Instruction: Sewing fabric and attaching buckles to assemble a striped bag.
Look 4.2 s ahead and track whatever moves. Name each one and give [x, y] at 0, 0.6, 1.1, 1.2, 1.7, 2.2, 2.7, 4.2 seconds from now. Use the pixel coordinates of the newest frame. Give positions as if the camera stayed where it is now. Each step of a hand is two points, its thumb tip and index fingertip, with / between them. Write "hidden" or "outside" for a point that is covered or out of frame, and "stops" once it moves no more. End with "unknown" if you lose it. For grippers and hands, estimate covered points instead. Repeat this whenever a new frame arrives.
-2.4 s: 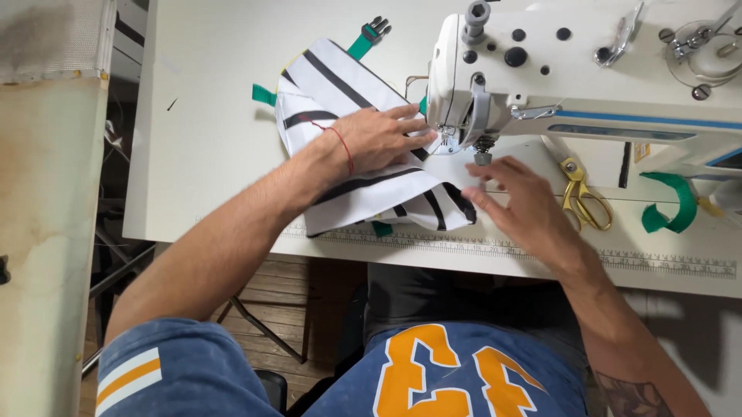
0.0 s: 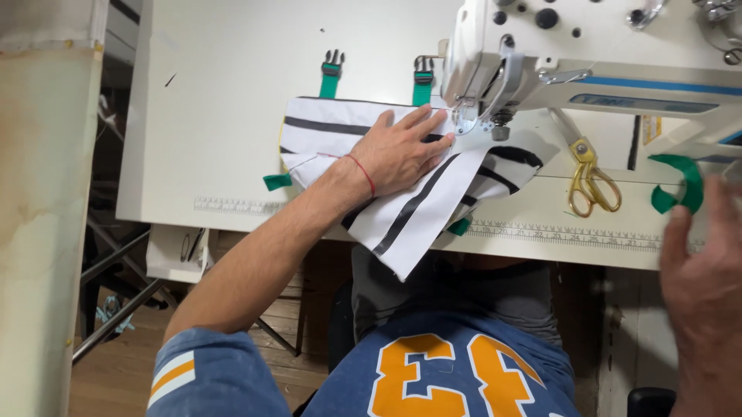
white bag with black stripes, yellow lining and green buckle straps: [406, 174] [388, 152] [330, 178] [321, 176] [319, 177] [210, 256] outside outside
gold-handled scissors: [586, 164] [591, 153] [535, 233] [498, 227] [426, 180] [457, 154] [457, 154] hidden
left hand: [439, 158]/[449, 138] [433, 134]/[399, 98] [375, 187]/[346, 130] [367, 187]/[335, 128] [364, 191]/[334, 131] [174, 163]/[194, 168] outside outside

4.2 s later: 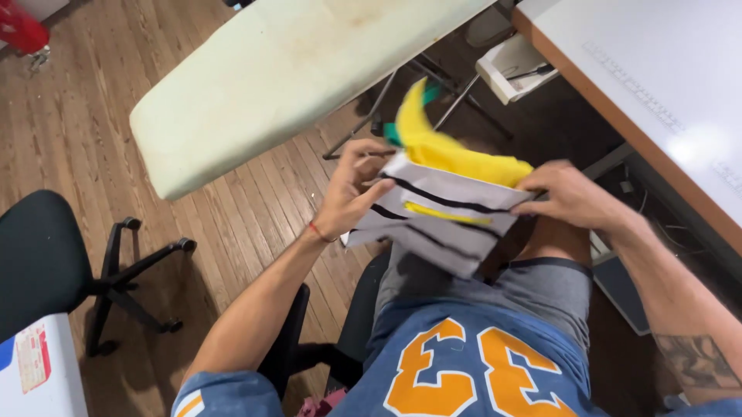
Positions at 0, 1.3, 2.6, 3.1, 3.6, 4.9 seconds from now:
white bag with black stripes, yellow lining and green buckle straps: [443, 197] [519, 184] [499, 202] [500, 201] [509, 200] [519, 190]
left hand: [394, 182]/[385, 153] [419, 192]/[429, 166] [461, 185]/[458, 164] [452, 237]/[460, 217] [444, 209]/[463, 157] [470, 208]/[479, 139]
right hand: [518, 220]/[514, 207] [588, 224]/[583, 187] [519, 189]/[519, 195] [560, 213]/[560, 163] [587, 114]/[572, 107] [621, 181]/[622, 178]

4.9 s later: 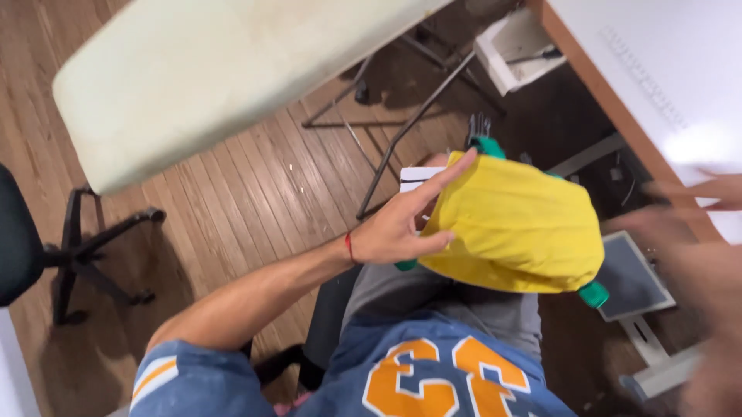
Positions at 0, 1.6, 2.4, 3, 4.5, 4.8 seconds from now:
white bag with black stripes, yellow lining and green buckle straps: [510, 222] [580, 231] [481, 251] [485, 244] [486, 244] [479, 244]
left hand: [453, 235]/[469, 157] [469, 135]/[476, 117] [405, 241]/[431, 239] [435, 276]/[455, 264] [433, 261]/[440, 251] [422, 263]/[397, 216]

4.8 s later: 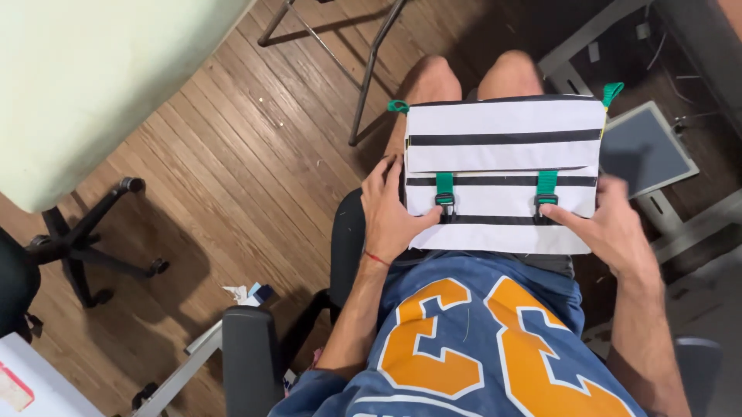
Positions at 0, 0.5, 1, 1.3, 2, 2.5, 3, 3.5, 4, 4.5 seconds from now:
white bag with black stripes, yellow lining and green buckle straps: [502, 174] [526, 161] outside outside outside outside outside outside outside outside
left hand: [437, 208]/[399, 156] [440, 213]/[384, 166] outside outside outside outside outside outside outside outside
right hand: [545, 209]/[601, 173] [562, 212]/[630, 164] outside outside outside outside outside outside outside outside

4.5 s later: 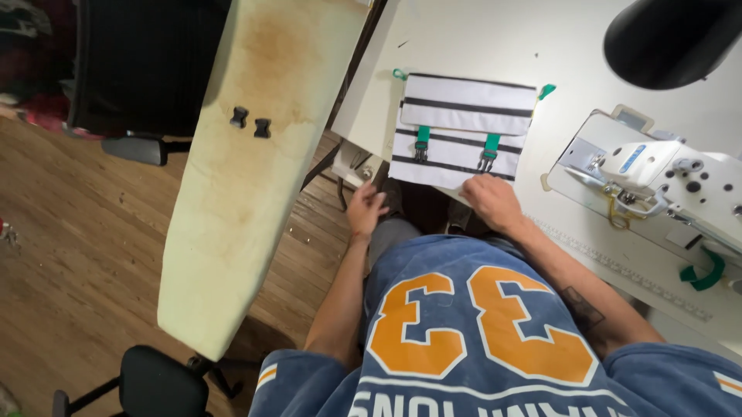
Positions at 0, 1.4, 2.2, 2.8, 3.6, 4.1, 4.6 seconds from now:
gold-handled scissors: [610, 199] [540, 242] [419, 208] [397, 203] [441, 230] [505, 223] [578, 192]
left hand: [377, 190]/[370, 181] [386, 181]/[391, 181] [396, 185]/[400, 182] [385, 194]/[391, 193] [399, 189]/[396, 190] [404, 138]/[402, 120] [441, 151]/[469, 105]
right hand: [462, 190]/[469, 189] [520, 255]/[536, 245] [394, 228]/[431, 226] [387, 209]/[386, 223] [425, 241]/[432, 254] [479, 238]/[496, 239] [571, 211]/[597, 195]

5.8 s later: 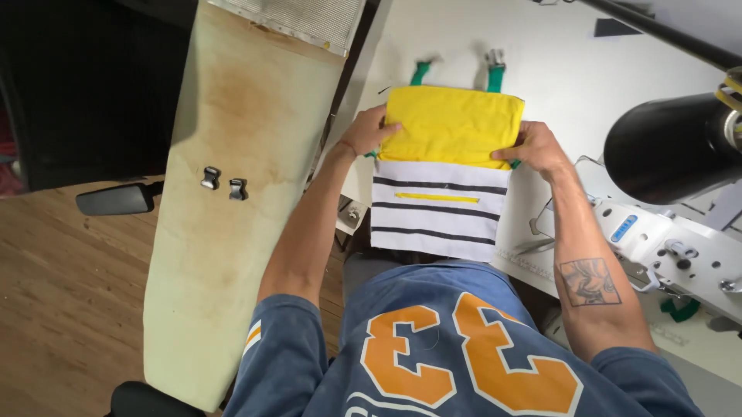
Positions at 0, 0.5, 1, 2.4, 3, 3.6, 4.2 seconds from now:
white bag with black stripes, yellow lining and green buckle straps: [445, 174] [450, 173] [427, 183] [377, 348] [342, 343] [424, 295] [443, 197]
left hand: [405, 127]/[402, 114] [402, 160]/[400, 143] [399, 168]/[402, 146] [358, 308]/[361, 300] [257, 320]/[263, 315] [326, 229]/[334, 223] [440, 205]/[469, 166]
right hand: [490, 155]/[498, 136] [493, 158]/[495, 148] [535, 163]/[522, 155] [406, 313]/[416, 296] [426, 303]/[442, 287] [511, 275]/[523, 267] [526, 169]/[536, 150]

